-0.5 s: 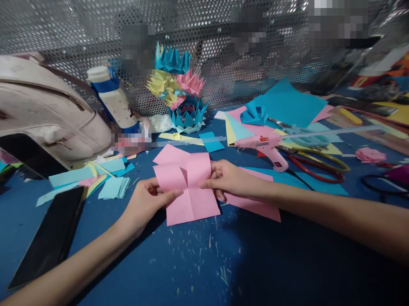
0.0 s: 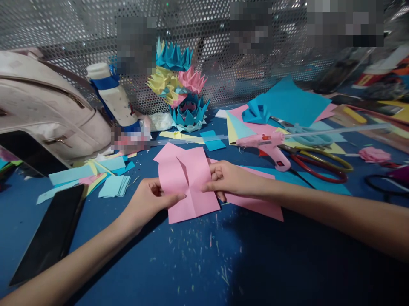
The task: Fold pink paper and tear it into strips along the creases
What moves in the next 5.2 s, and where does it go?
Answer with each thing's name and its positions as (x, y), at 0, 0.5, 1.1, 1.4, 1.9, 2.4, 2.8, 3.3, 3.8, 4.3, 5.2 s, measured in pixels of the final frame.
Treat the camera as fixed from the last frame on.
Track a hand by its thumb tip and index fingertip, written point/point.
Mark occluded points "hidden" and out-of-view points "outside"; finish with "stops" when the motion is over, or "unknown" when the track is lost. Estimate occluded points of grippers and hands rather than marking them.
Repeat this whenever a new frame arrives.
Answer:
pink paper torn into two strips: (189, 187) (189, 186) (187, 182) (187, 178) (187, 177) (186, 171) (187, 169) (192, 179) (194, 181) (184, 194) (185, 215)
left hand: (187, 195)/(181, 195) (187, 193)/(184, 188) (187, 195)/(182, 195) (190, 194)/(186, 196) (187, 191)/(182, 194) (187, 189)/(182, 196) (183, 183)/(182, 195) (193, 197)/(194, 214) (195, 206)/(197, 230) (181, 196)/(190, 193) (183, 190)/(195, 179)
right hand: (198, 193)/(208, 191) (198, 190)/(206, 184) (198, 194)/(207, 195) (198, 189)/(204, 183) (198, 192)/(200, 184) (199, 190)/(202, 181) (200, 179)/(205, 179) (198, 190)/(210, 199) (198, 187)/(207, 189) (196, 224)/(213, 216) (197, 225)/(210, 231)

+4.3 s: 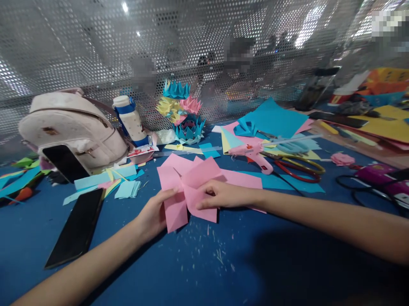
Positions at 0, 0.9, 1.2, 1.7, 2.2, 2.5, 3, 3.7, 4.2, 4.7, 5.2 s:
pink paper torn into two strips: (186, 194) (187, 210) (164, 203) (150, 199) (152, 195) stops
wide pink paper sheet: (236, 182) (236, 182) (236, 182) (226, 186) (225, 179) (221, 205) (210, 215) (198, 200) (194, 200) (193, 194) (191, 191)
left hand: (184, 188)/(191, 188) (185, 183)/(194, 177) (183, 187)/(186, 202) (165, 179)/(165, 168) (179, 197)/(187, 190) (180, 183)/(183, 171) (176, 191)/(183, 194) (178, 205)/(195, 189) (187, 227)/(197, 190) (179, 216)/(194, 197) (174, 201)/(187, 195)
right hand: (195, 210)/(209, 208) (196, 209)/(206, 217) (195, 193)/(199, 207) (214, 190)/(202, 164) (219, 157)/(204, 151) (207, 188)/(186, 177) (208, 191)/(200, 183) (209, 191)/(193, 191) (208, 214)/(191, 190) (212, 201)/(193, 195) (212, 199)/(193, 194)

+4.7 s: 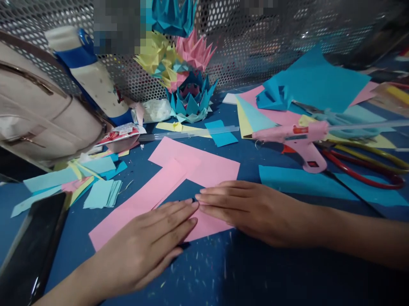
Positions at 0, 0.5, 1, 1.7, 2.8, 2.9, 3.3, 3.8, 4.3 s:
wide pink paper sheet: (201, 221) (196, 220) (199, 222) (199, 222) (211, 221) stops
left hand: (177, 247)/(201, 219) (167, 225)/(189, 214) (169, 227)/(186, 222) (170, 228)/(187, 222) (170, 231)/(199, 225) (171, 232)/(199, 225) (171, 228)/(200, 222) stops
right hand: (230, 223)/(198, 210) (230, 221)/(199, 210) (231, 222)/(201, 212) (230, 222)/(200, 212) (230, 203)/(210, 207) stops

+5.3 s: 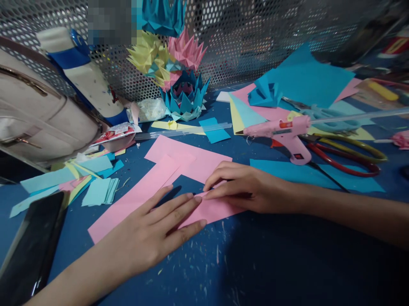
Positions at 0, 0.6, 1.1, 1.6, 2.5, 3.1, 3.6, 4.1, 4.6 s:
wide pink paper sheet: (204, 211) (194, 214) (197, 215) (198, 213) (192, 216) (191, 213) (197, 211) (196, 212) (191, 217)
left hand: (178, 229)/(205, 221) (222, 288)/(209, 233) (227, 296)/(215, 229) (228, 295)/(216, 230) (228, 305)/(212, 237) (220, 305)/(212, 235) (222, 304)/(213, 237) outside/(214, 241) outside/(216, 241)
right hand: (221, 200)/(204, 202) (247, 211)/(228, 211) (270, 199)/(238, 209) unknown

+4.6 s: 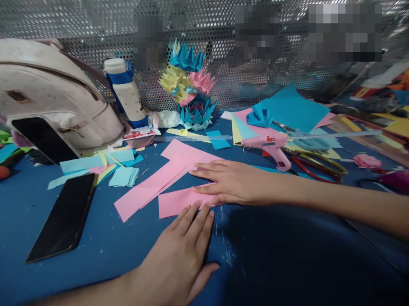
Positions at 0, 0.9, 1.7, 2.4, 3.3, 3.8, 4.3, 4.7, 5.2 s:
wide pink paper sheet: (199, 198) (191, 201) (203, 198) (210, 195) (233, 199) (228, 210) (223, 214) stops
left hand: (218, 263)/(217, 216) (218, 265)/(215, 216) (215, 262)/(215, 216) (197, 201)/(208, 193) (186, 195)/(176, 209) (205, 194)/(205, 190) (218, 205)/(217, 214) (203, 209)/(202, 216) (207, 211)/(198, 227)
right hand: (212, 204)/(193, 190) (189, 205)/(175, 192) (250, 191)/(233, 180) (231, 186)/(234, 189) (267, 177)/(273, 180) (263, 188)/(267, 190) (237, 196)/(235, 199) (263, 185)/(262, 186) (289, 186)/(278, 186)

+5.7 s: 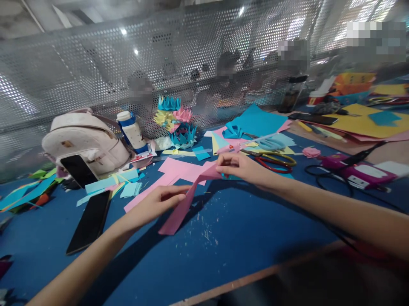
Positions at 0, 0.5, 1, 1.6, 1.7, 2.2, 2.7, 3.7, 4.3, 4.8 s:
wide pink paper sheet: (192, 190) (198, 191) (193, 198) (195, 200) stops
left hand: (188, 197)/(195, 193) (190, 204)/(192, 201) (185, 206)/(174, 195) (184, 199)/(184, 184) (183, 199)/(184, 184) (172, 197)/(180, 193) (177, 209)/(192, 197) (174, 213)/(190, 204) (173, 211)/(190, 204) (174, 212)/(191, 207)
right hand: (214, 170)/(220, 171) (217, 171)/(227, 172) (218, 184)/(226, 184) (197, 195)/(190, 180) (196, 195)/(193, 182) (210, 184)/(203, 187) (212, 203)/(196, 193) (216, 203)/(197, 200) (216, 203)/(198, 200) (218, 201)/(198, 196)

